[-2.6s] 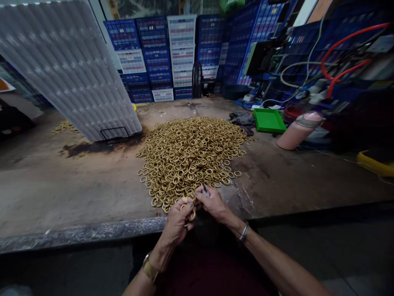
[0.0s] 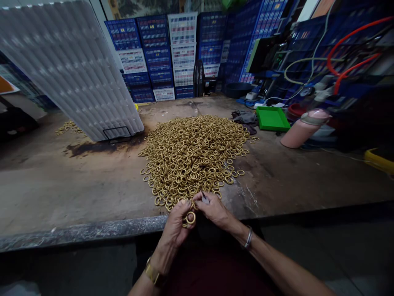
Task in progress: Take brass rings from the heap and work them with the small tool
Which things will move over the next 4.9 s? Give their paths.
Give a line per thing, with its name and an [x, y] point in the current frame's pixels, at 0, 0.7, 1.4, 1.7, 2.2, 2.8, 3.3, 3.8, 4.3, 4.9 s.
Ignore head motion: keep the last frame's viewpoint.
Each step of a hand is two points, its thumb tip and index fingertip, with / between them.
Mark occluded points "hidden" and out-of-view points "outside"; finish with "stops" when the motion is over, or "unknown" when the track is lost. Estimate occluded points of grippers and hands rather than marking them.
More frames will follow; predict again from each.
bunch of brass rings: [190, 217] [192, 217] [189, 216] [190, 216] [190, 216] [193, 220] [193, 220] [193, 220] [192, 219] [192, 228]
left hand: [192, 202]/[189, 207] [196, 203]/[194, 204] [192, 201]/[191, 204] [193, 200]/[193, 203] [193, 201]/[192, 204] [196, 205]/[195, 209] [195, 204]/[196, 208] [194, 203]/[195, 207] [193, 201]/[192, 206] [194, 209]/[193, 216]
right hand: [195, 202]/[193, 203] [196, 198]/[193, 199] [194, 197]/[197, 202] [195, 195]/[198, 200] [196, 196]/[197, 202] [195, 199]/[197, 204] [196, 198]/[197, 205] [195, 198]/[197, 203] [201, 200]/[200, 205] [206, 205]/[202, 206]

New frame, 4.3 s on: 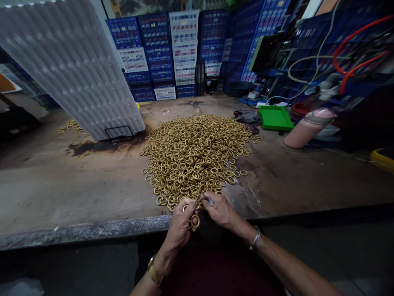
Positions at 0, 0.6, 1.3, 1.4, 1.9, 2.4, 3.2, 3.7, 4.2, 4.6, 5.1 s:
small grey tool with dark blade: [209, 201] [204, 202] [216, 204] [214, 203] [213, 200] [215, 196] [213, 202] [213, 200] [207, 210] [218, 199] [221, 203]
bunch of brass rings: [194, 220] [194, 228] [184, 247] hidden hidden hidden hidden hidden hidden hidden hidden
bunch of brass rings: hidden hidden hidden hidden hidden hidden [201, 205] [201, 204] [199, 208] [203, 214] [196, 215]
left hand: [195, 201]/[195, 206] [197, 209]/[195, 216] [187, 233]/[188, 239] unknown
right hand: [203, 200]/[202, 205] [208, 205]/[203, 206] [212, 206]/[210, 199] [211, 206]/[209, 198] [212, 201]/[210, 198] [215, 198]/[211, 195] [204, 201]/[203, 203] [203, 200]/[204, 205] [205, 211]/[202, 215] [214, 198]/[211, 198] [219, 205]/[218, 199]

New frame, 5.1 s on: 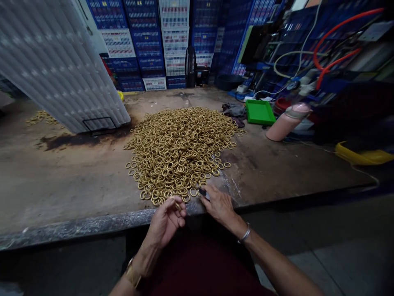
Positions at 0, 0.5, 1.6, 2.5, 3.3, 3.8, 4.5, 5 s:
bunch of brass rings: [177, 207] [182, 203] [188, 203] [190, 206] [184, 215] [183, 206] [182, 205] [185, 205]
left hand: [176, 199]/[180, 201] [191, 200]/[192, 196] [189, 199]/[189, 206] [190, 207]/[189, 212] [190, 199]/[189, 202] [189, 201]/[191, 199] [188, 203]/[191, 205] [187, 199]/[189, 207]
right hand: [202, 196]/[202, 191] [199, 193]/[201, 195] [193, 194]/[194, 200] [203, 193]/[198, 191] [199, 190]/[200, 192] [191, 198]/[192, 200] [189, 195]/[191, 202] [192, 193]/[192, 198]

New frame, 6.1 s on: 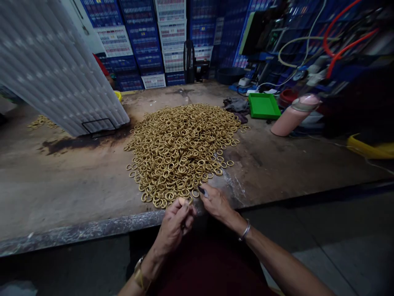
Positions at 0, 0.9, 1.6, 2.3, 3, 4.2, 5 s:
small grey tool with dark blade: [203, 192] [204, 186] [200, 192] [201, 192] [200, 200] [199, 183] [205, 184]
bunch of brass rings: [187, 210] [181, 201] [181, 206] [181, 206] [182, 205] [180, 216] [181, 204]
left hand: [188, 205]/[189, 212] [188, 197]/[188, 195] [186, 202]/[191, 201] [187, 200]/[188, 204] [189, 201]/[188, 205] [185, 204]/[186, 200] [191, 197]/[191, 196]
right hand: [201, 193]/[198, 192] [196, 188]/[197, 192] [190, 195]/[193, 199] [189, 195]/[192, 200] [195, 201]/[194, 206] [198, 185]/[195, 178] [196, 189]/[197, 185]

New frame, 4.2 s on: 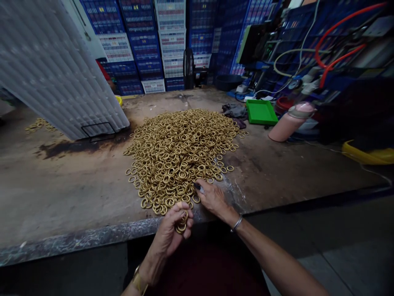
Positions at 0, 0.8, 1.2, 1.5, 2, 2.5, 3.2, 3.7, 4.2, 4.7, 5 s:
small grey tool with dark blade: [199, 188] [206, 190] [205, 194] [204, 195] [201, 204] [197, 202] [200, 182] [205, 187] [199, 196] stops
bunch of brass rings: [182, 223] [182, 211] [187, 211] [186, 211] [187, 211] [185, 218] [180, 221] [180, 208] [183, 213] [181, 213] [184, 218]
left hand: [186, 210]/[187, 207] [192, 203]/[192, 202] [195, 206]/[198, 207] [193, 206]/[194, 210] [189, 205]/[188, 207] [191, 209]/[189, 212] [183, 208]/[186, 205] [186, 201]/[186, 200] [193, 209]/[195, 203] [190, 207]/[192, 208] [188, 207]/[189, 214]
right hand: [199, 190]/[196, 183] [197, 194]/[197, 191] [195, 200]/[194, 200] [193, 199]/[195, 204] [195, 205]/[194, 208] [201, 205]/[195, 204] [199, 184]/[200, 179] [197, 193]/[199, 194] [192, 209]/[194, 207] [190, 200]/[194, 205] [191, 199]/[194, 204]

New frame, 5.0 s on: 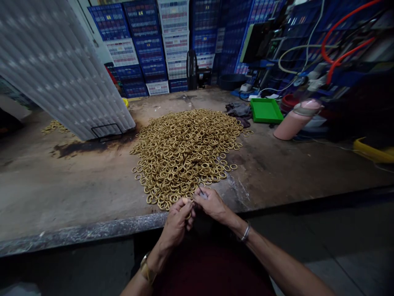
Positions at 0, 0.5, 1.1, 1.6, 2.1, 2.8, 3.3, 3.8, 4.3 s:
small grey tool with dark blade: [202, 192] [199, 203] [197, 205] [218, 188] [211, 187] [204, 190] [203, 197] [202, 194] [198, 206]
bunch of brass rings: [188, 212] [185, 208] [185, 209] [181, 213] [180, 215] [184, 210] stops
left hand: [192, 202]/[193, 209] [190, 200]/[190, 208] [190, 201]/[190, 210] [184, 201]/[185, 209] [180, 199]/[185, 203] [194, 207]/[196, 200] [193, 204]/[196, 208] [190, 203]/[194, 209] [187, 202]/[190, 211]
right hand: [194, 196]/[197, 200] [197, 205]/[196, 209] [199, 207]/[195, 208] [213, 189]/[211, 190] [209, 190]/[209, 186] [193, 199]/[197, 198] [191, 199]/[197, 204] [192, 196]/[195, 203] [195, 207]/[194, 211]

